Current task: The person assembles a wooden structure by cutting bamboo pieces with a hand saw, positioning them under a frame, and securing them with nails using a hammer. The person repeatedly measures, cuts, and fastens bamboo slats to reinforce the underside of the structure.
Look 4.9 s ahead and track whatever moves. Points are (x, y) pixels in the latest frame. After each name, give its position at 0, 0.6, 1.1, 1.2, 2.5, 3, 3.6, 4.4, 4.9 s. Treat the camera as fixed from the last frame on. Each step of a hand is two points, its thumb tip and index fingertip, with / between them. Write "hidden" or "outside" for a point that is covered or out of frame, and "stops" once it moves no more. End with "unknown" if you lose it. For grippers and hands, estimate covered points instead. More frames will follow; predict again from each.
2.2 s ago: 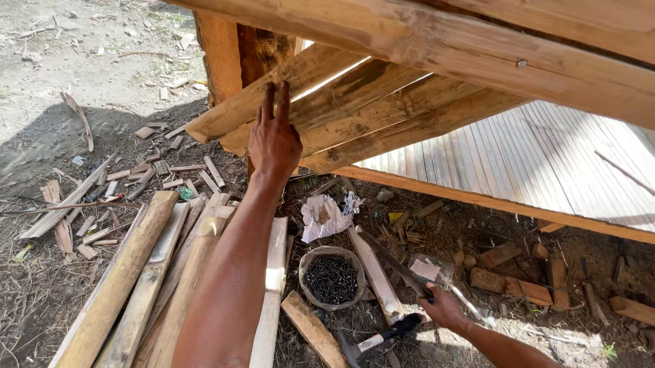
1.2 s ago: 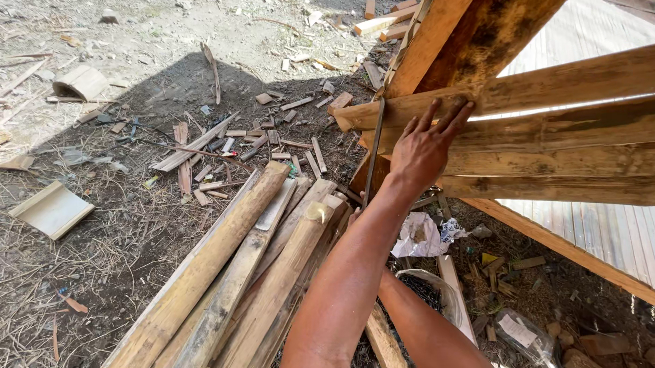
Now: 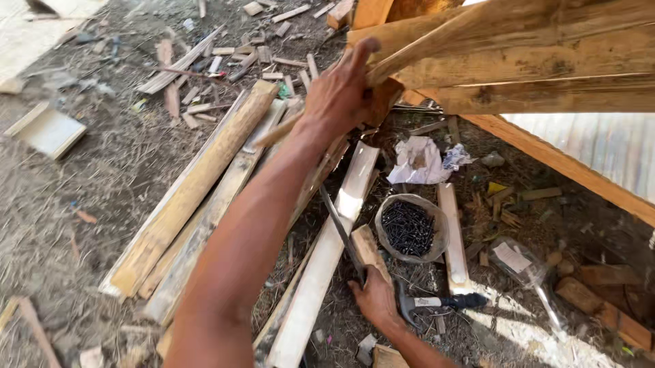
long tan bamboo slat: (409, 56) (325, 262) (328, 260) (323, 263) outside outside outside outside outside
blue-handled machete: (343, 235) (375, 237) (362, 327) (348, 342) outside outside outside outside outside
short wooden block: (369, 254) (369, 254) (350, 314) (343, 312) outside outside stops
left hand: (360, 95)/(369, 54) (334, 293)/(309, 249) (312, 287)/(315, 252) (306, 288)/(303, 255) outside outside outside outside outside
right hand: (352, 283)/(365, 276) (374, 277)/(391, 264) (351, 298)/(357, 290) (346, 296)/(351, 286) outside outside outside outside outside

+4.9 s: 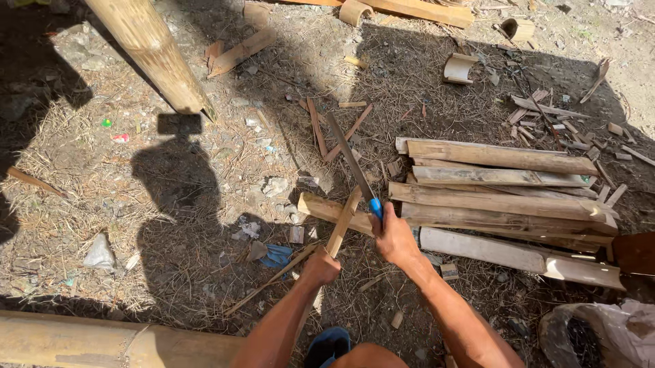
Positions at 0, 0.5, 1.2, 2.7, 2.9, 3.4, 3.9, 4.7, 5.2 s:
long tan bamboo slat: (336, 237) (335, 234) (332, 240) (337, 248) (333, 248) (329, 245) (324, 247) (305, 296) (310, 299)
blue-handled machete: (353, 169) (354, 184) (390, 113) (349, 207) (355, 158) (353, 202) (348, 202) (330, 193) (329, 193)
left hand: (336, 258)/(321, 245) (333, 262)/(319, 250) (329, 268)/(314, 246) (331, 272)/(310, 241) (329, 271)/(314, 244) (324, 268)/(316, 250) (329, 266)/(307, 240) (320, 235)/(316, 229) (321, 234)/(312, 224)
right hand: (373, 212)/(381, 209) (366, 223)/(371, 224) (396, 194)/(401, 187) (359, 238)/(367, 232) (376, 217)/(382, 212) (366, 243)/(369, 244) (360, 244)/(364, 245) (343, 230)/(350, 225) (343, 227)/(350, 225)

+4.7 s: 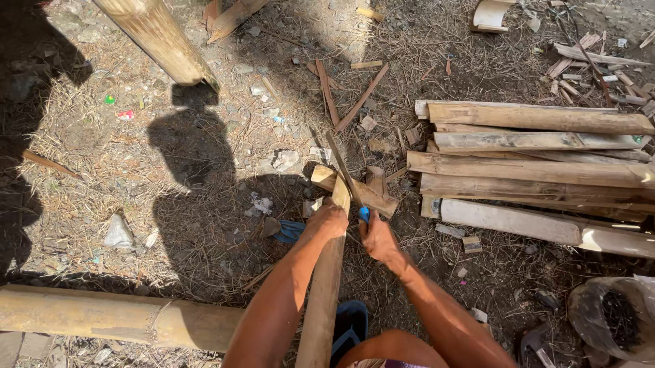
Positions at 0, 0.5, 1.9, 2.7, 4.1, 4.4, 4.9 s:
long tan bamboo slat: (325, 281) (330, 284) (329, 280) (305, 257) outside outside outside
blue-handled machete: (347, 177) (347, 177) (345, 149) (378, 183) (392, 168) (392, 168) hidden
left hand: (338, 220)/(335, 214) (339, 219)/(330, 210) (342, 214)/(326, 197) (331, 208)/(313, 196) (547, 306)/(541, 305) (544, 303)/(544, 301) (545, 300)/(543, 295)
right hand: (359, 218)/(367, 212) (359, 214)/(366, 211) (361, 203)/(369, 199) (390, 223)/(396, 220) outside outside outside

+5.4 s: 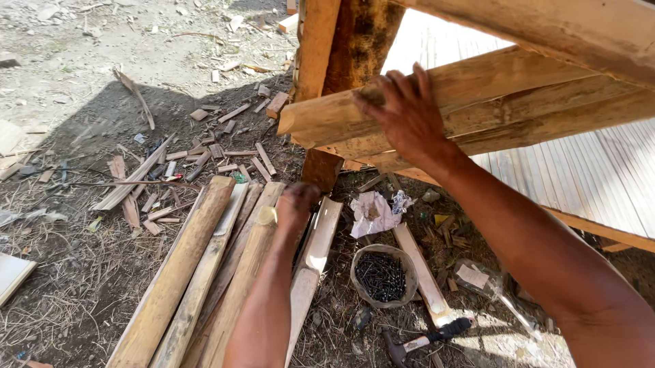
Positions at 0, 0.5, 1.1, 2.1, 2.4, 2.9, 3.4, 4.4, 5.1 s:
long tan bamboo slat: (430, 97) (375, 80) (383, 74) (391, 67) (393, 64) (375, 64) (377, 64) (392, 74) (389, 64)
claw hammer: (422, 340) (422, 340) (422, 340) (386, 266) (319, 125) (327, 121) (304, 140) (370, 111) (345, 140)
left hand: (313, 191)/(317, 192) (291, 122)/(287, 123) (292, 127)/(291, 126) (293, 124)/(291, 123) (291, 125)/(290, 124) (271, 126)/(268, 124) (288, 121)/(281, 121) (293, 121)/(283, 120) (308, 112)/(285, 108)
right hand: (389, 114)/(352, 99) (381, 97)/(358, 87) (397, 238)/(397, 243) (401, 278)/(386, 266) (356, 158)/(331, 123) (358, 156)/(335, 118) (348, 163)/(313, 142) (404, 152)/(386, 112) (389, 172)/(359, 141)

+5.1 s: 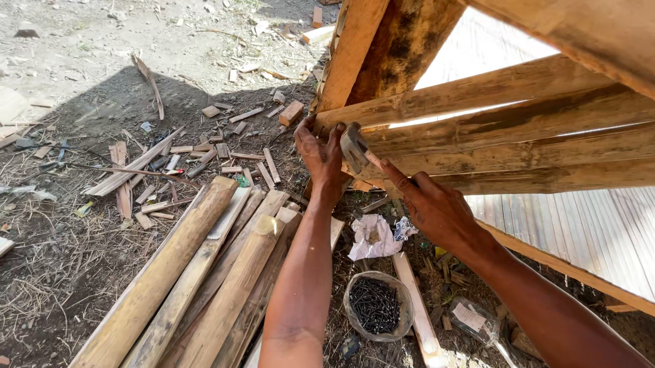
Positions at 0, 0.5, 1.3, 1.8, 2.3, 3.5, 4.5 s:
long tan bamboo slat: (450, 92) (443, 97) (439, 92) (440, 97) (445, 104) (445, 104) (409, 131)
claw hammer: (372, 158) (388, 142) (270, 228) (307, 189) (296, 172) (380, 225) (618, 222)
left hand: (338, 123)/(314, 114) (324, 129)/(303, 118) (334, 133)/(298, 120) (325, 138)/(301, 124) (314, 149)/(299, 123) (382, 269)/(384, 266) (497, 118)/(496, 119)
right hand: (411, 199)/(388, 162) (414, 187)/(404, 146) (324, 219)/(293, 224) (335, 203)/(307, 203) (334, 196)/(310, 175) (403, 252)/(393, 220) (609, 254)/(624, 222)

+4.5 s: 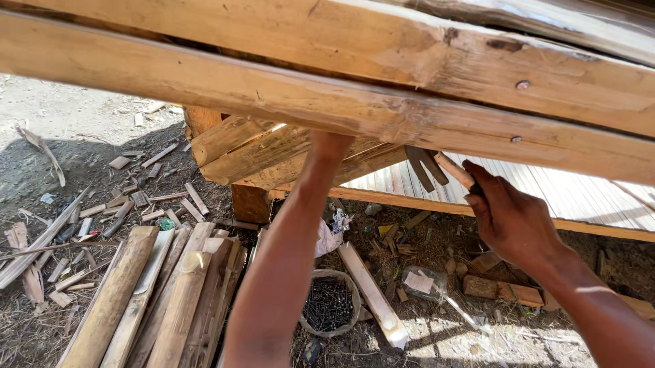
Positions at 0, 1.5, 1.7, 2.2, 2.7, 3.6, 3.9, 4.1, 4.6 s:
long tan bamboo slat: (233, 136) (246, 124) (248, 136) (243, 132) (243, 119) (234, 128) (261, 122) stops
claw hammer: (448, 167) hidden (433, 256) (401, 151) hidden hidden (399, 271) (396, 342) outside
left hand: (355, 93)/(357, 93) (352, 80)/(341, 69) (348, 70)/(335, 58) (350, 76)/(334, 55) (341, 101)/(325, 73) (348, 94)/(326, 53) (347, 105)/(320, 59) (321, 221)/(320, 186) (279, 260)/(275, 246)
right hand: (470, 195)/(471, 162) (464, 149)/(481, 162) (438, 206)/(461, 197) (452, 176)/(463, 161) (449, 165)/(466, 168) (484, 133)/(485, 122) (435, 264)/(447, 256) (408, 344)/(412, 328) (393, 328)/(389, 294)

